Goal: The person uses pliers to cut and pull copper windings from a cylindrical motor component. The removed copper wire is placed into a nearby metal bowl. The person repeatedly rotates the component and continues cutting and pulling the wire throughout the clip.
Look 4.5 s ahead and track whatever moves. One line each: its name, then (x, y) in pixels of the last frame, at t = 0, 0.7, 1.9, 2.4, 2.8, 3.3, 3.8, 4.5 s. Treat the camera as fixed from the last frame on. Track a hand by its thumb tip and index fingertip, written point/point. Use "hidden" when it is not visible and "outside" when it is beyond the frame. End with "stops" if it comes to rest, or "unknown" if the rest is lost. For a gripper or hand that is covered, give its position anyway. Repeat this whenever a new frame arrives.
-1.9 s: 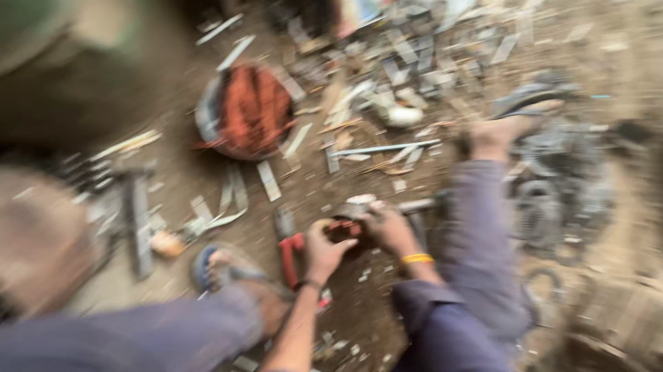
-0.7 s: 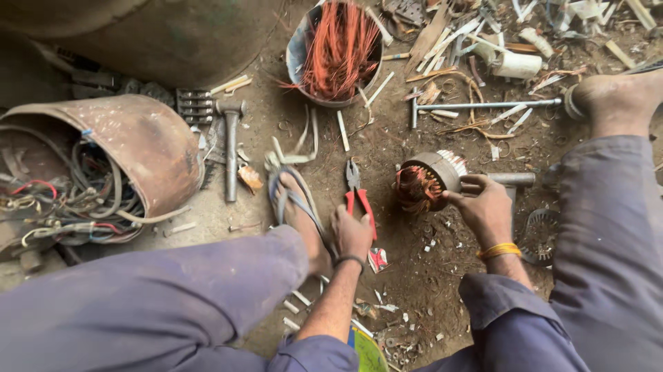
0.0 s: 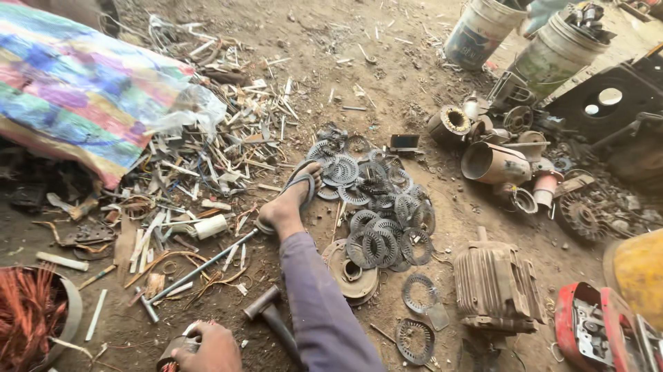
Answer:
cylindrical motor stator with copper windings: (178, 353) outside (193, 357) (186, 356) (197, 351) (184, 356) (179, 359) (178, 363)
left hand: (229, 320)/(217, 324) (203, 321)/(204, 335) outside outside outside outside outside outside
right hand: (189, 333)/(210, 309) (161, 339)/(177, 325) (205, 314)/(213, 311) (200, 312)/(207, 321) (212, 297)/(217, 311) (193, 307)/(196, 319) (185, 317)/(192, 323) (187, 324)/(197, 332)

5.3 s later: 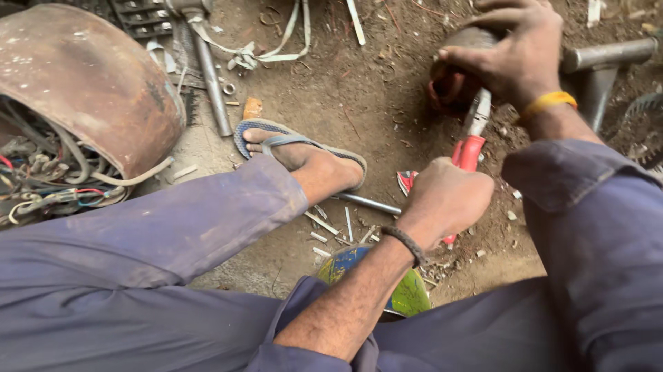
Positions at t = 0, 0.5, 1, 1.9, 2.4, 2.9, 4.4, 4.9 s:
cylindrical motor stator with copper windings: (463, 64) (457, 71) (457, 62) (476, 52) (488, 47) (496, 42) (496, 47) (489, 50)
red-handled pliers: (470, 143) (465, 149) (456, 151) (478, 142) (473, 153) (359, 244) (459, 140) (472, 149)
left hand: (475, 182)/(462, 188) (476, 194)/(472, 202) (450, 196)/(441, 198) (471, 185)/(447, 158) (464, 190)/(444, 178) (369, 272)/(360, 252) (453, 182)/(434, 168) (470, 186)/(446, 175)
right hand: (446, 53)/(471, 17) (436, 63)/(458, 28) (440, 48)/(469, 17) unknown

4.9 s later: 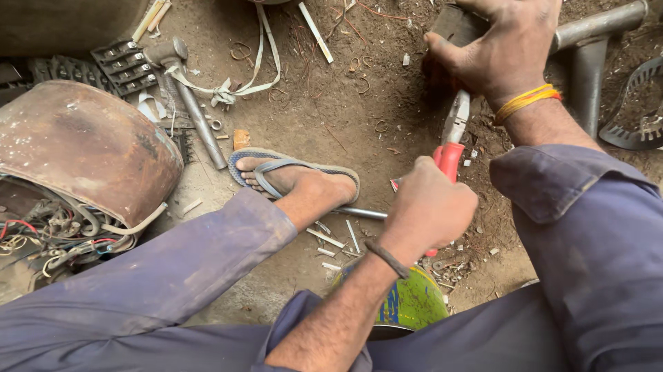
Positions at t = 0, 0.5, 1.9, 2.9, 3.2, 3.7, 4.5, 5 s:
red-handled pliers: (451, 148) (346, 267) (407, 306) (429, 131) (444, 124) (253, 121) (375, 142) (375, 142)
copper wire bundle: hidden hidden hidden hidden hidden hidden (450, 83) (400, 62)
left hand: (452, 187)/(430, 177) (355, 291)/(353, 287) (408, 321)/(404, 300) (429, 172)/(415, 168) (445, 164)/(429, 164) (274, 176)/(275, 177) (472, 110)/(463, 87) (447, 78)/(459, 101)
right hand: (442, 45)/(457, 6) (447, 19)/outside outside outside/(471, 3) outside/(468, 5) (480, 1)/(474, 4) outside/(475, 9) (449, 17)/(470, 13)

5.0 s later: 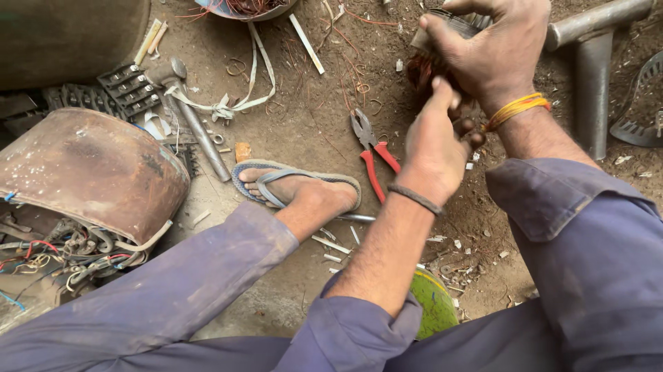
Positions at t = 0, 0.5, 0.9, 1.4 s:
copper wire bundle: (388, 72) (299, 50) hidden hidden
left hand: (441, 82)/(455, 104) (256, 75)/(300, 114) (434, 98)/(431, 85) (463, 99)/(456, 86)

